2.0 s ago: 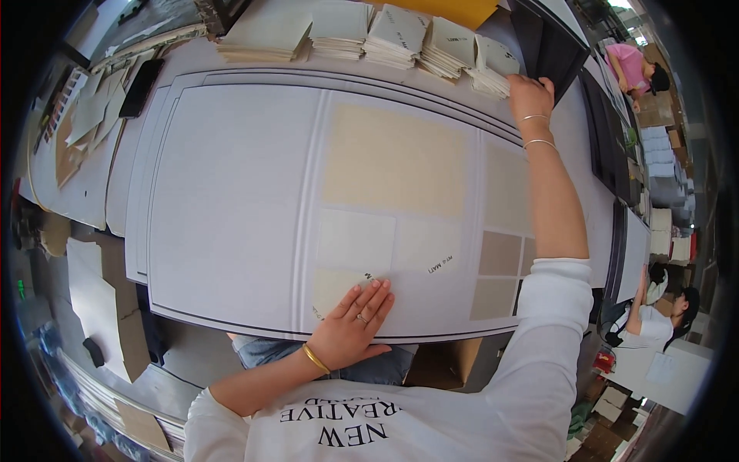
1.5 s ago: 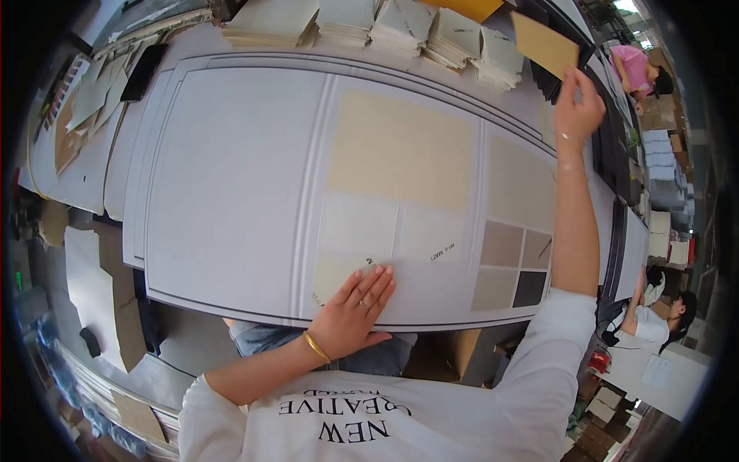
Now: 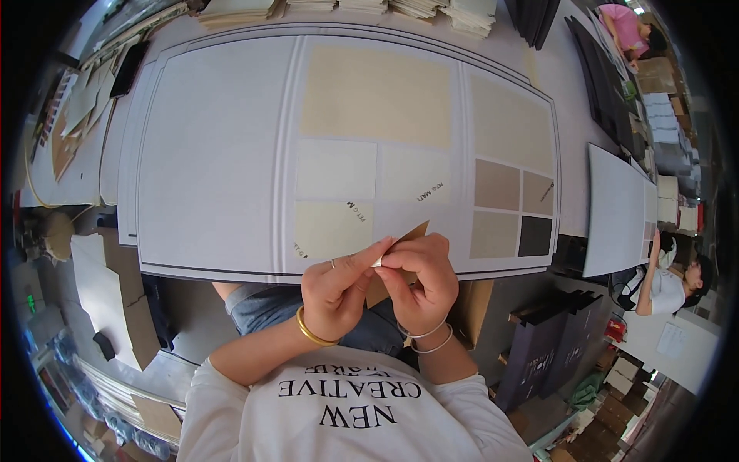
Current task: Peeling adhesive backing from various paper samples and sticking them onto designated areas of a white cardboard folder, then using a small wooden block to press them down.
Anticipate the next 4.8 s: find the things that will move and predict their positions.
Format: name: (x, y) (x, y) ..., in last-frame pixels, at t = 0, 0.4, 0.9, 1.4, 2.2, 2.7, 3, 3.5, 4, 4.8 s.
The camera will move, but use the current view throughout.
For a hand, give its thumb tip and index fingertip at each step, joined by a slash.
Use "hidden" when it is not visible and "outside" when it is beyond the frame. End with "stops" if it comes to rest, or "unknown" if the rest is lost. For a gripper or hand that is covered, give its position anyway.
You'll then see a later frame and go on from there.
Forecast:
small cream adhesive swatch with printed marks: (395, 256) (393, 255) (393, 248) (394, 237) (397, 237) (402, 236) (391, 263) (373, 334) (400, 269) (419, 234)
small tan backing paper: hidden hidden hidden hidden hidden hidden hidden (394, 299) (425, 295) (433, 269)
left hand: (366, 267)/(385, 238) (365, 269)/(383, 237) (364, 271)/(385, 237) (361, 261)/(384, 226) (362, 259)/(385, 223) (367, 263)/(390, 232) (370, 269)/(388, 261) (379, 286)/(372, 279) (338, 260)/(341, 257) (360, 295)/(379, 268)
right hand: (376, 264)/(389, 260) (375, 264)/(388, 260) (379, 264)/(390, 261) (383, 262)/(390, 257) (383, 261)/(390, 259) (388, 262)/(398, 260) (392, 270)/(402, 265) (391, 296)/(403, 276) (445, 280)/(447, 268) (450, 240)/(450, 238)

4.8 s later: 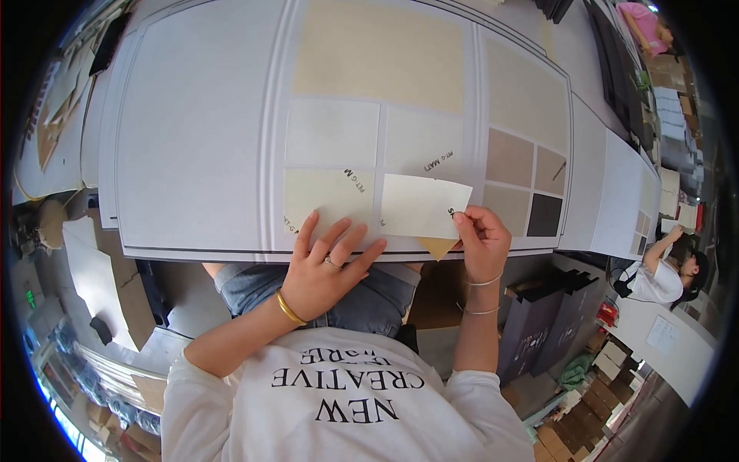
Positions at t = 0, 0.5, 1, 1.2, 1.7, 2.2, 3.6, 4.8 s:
small tan backing paper: (438, 245) (436, 246) (435, 246) (435, 246) (477, 220) (526, 254) hidden hidden
white cardboard folder with many swatches: (356, 115) (356, 115) (356, 115) (356, 115) (356, 115) (356, 115) (370, 123) hidden
left hand: (357, 271)/(379, 244) (362, 265)/(383, 238) (363, 267)/(381, 239) (370, 269)/(388, 236) (393, 271)/(414, 216) (441, 270)/(454, 200) (384, 297)/(417, 260) unknown

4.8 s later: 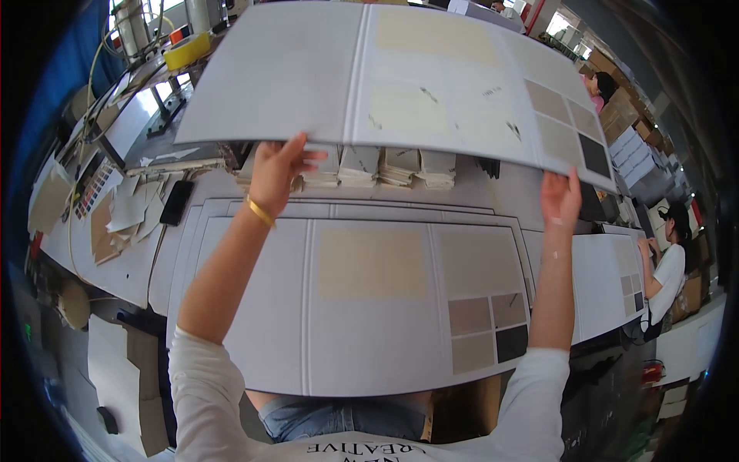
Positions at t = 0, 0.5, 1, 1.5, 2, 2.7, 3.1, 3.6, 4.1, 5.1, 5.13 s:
white cardboard folder with many swatches: (421, 75) (392, 67) stops
white cardboard folder with fewer swatches: (595, 283) (595, 283) (587, 286) (597, 284) (582, 281) (382, 319) (346, 311) (352, 304) stops
large cream adhesive sheet: (279, 152) (279, 152) (279, 152) (279, 152) (279, 152) (279, 152) (279, 152) (279, 152) (276, 160) (349, 381) (352, 381)
left hand: (304, 136)/(313, 141) (306, 92)/(309, 109) (317, 342)/(332, 313) (329, 346)/(343, 312) (406, 363)/(411, 337) (214, 347)/(211, 332) (203, 314)/(186, 283) (252, 190)/(257, 171) (254, 189)/(244, 185) (305, 351)/(297, 345) (302, 346)/(298, 343)
right hand: (573, 171)/(567, 159) (520, 122)/(507, 136) (579, 349)/(584, 361) (595, 342)/(587, 343) (566, 344)/(562, 348) (475, 392)/(463, 395) (442, 389)/(429, 393) (449, 395)/(436, 401) (450, 396)/(435, 405) (384, 363)/(387, 356) (388, 358)/(390, 352)

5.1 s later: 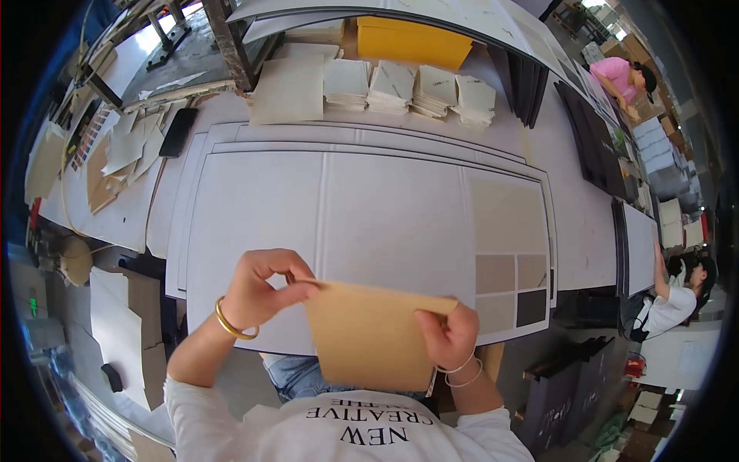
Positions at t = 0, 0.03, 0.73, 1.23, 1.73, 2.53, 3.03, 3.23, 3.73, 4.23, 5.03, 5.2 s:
large cream adhesive sheet: (375, 335) (378, 335) (398, 316) (394, 314) (390, 316) (406, 322) (375, 322) (373, 327) (394, 249) (382, 305) (424, 224) (416, 214)
large tan backing paper: hidden hidden hidden hidden hidden hidden (402, 288) (407, 294) (424, 309) (435, 343) (458, 276) (453, 274)
left hand: (323, 298)/(314, 291) (320, 293)/(315, 288) (366, 293)/(377, 277) (367, 299)/(380, 281) (368, 303)/(381, 285) (387, 296)/(386, 292) (384, 288)/(369, 293) (382, 287)/(371, 290) (284, 239)/(267, 232) (286, 286)/(274, 288) (331, 278)/(342, 250) (341, 296)/(355, 259)
right hand: (409, 313)/(413, 305) (414, 307)/(417, 300) (371, 287)/(387, 286) (378, 290)/(387, 290) (376, 294)/(387, 292) (405, 297)/(408, 296) (421, 283)/(430, 237) (408, 281)/(406, 258) (481, 253)/(486, 248) (461, 301)/(474, 275) (479, 218)/(475, 212) (470, 215)/(465, 208)

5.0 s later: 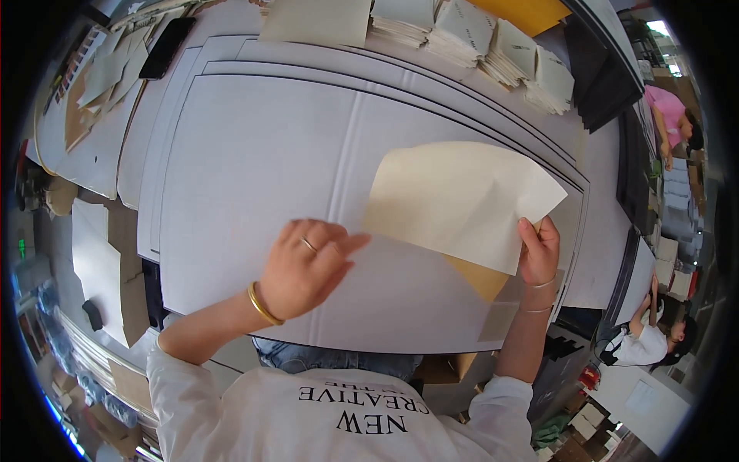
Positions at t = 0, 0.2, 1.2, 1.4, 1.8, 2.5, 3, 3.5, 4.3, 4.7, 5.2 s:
large cream adhesive sheet: (456, 202) (447, 185) (444, 189) (444, 187) (445, 188) (452, 194) (440, 184) (450, 191) (446, 190) (439, 186) (439, 184)
left hand: (340, 261)/(362, 234) (346, 276)/(374, 242) (354, 282)/(366, 231) stops
right hand: (522, 220)/(519, 210) (512, 212)/(508, 201) stops

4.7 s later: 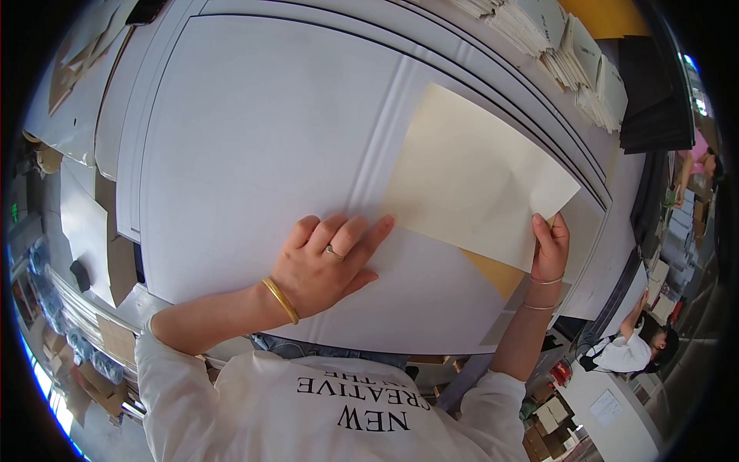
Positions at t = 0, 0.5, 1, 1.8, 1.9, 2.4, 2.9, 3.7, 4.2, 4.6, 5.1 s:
large cream adhesive sheet: (473, 179) (475, 177) (474, 180) (473, 181) (473, 181) (465, 177) (460, 172) (461, 169) (458, 170) (458, 168) (459, 163)
large tan backing paper: (497, 271) (497, 271) (493, 267) (487, 259) (487, 261) (534, 226) (532, 220) (533, 216) (533, 215) (532, 212) (542, 331)
left hand: (366, 274)/(389, 224) (367, 274)/(386, 218) (424, 120)/(437, 61) (414, 142)/(434, 95) (409, 182)/(430, 132) (415, 262)/(457, 221) (445, 121)/(464, 78) (475, 170)/(492, 128) (478, 196)/(505, 163) (495, 196)/(516, 161) (474, 241)/(505, 216)
right hand: (537, 215)/(534, 199) (535, 215)/(533, 197) (534, 211)/(529, 196) (529, 205)/(528, 199) (531, 204)/(530, 200) (549, 209)/(550, 205) (549, 206)/(548, 204) (553, 204)/(554, 204) (563, 215)/(564, 214) (567, 215)/(569, 213) (539, 348)/(540, 345)

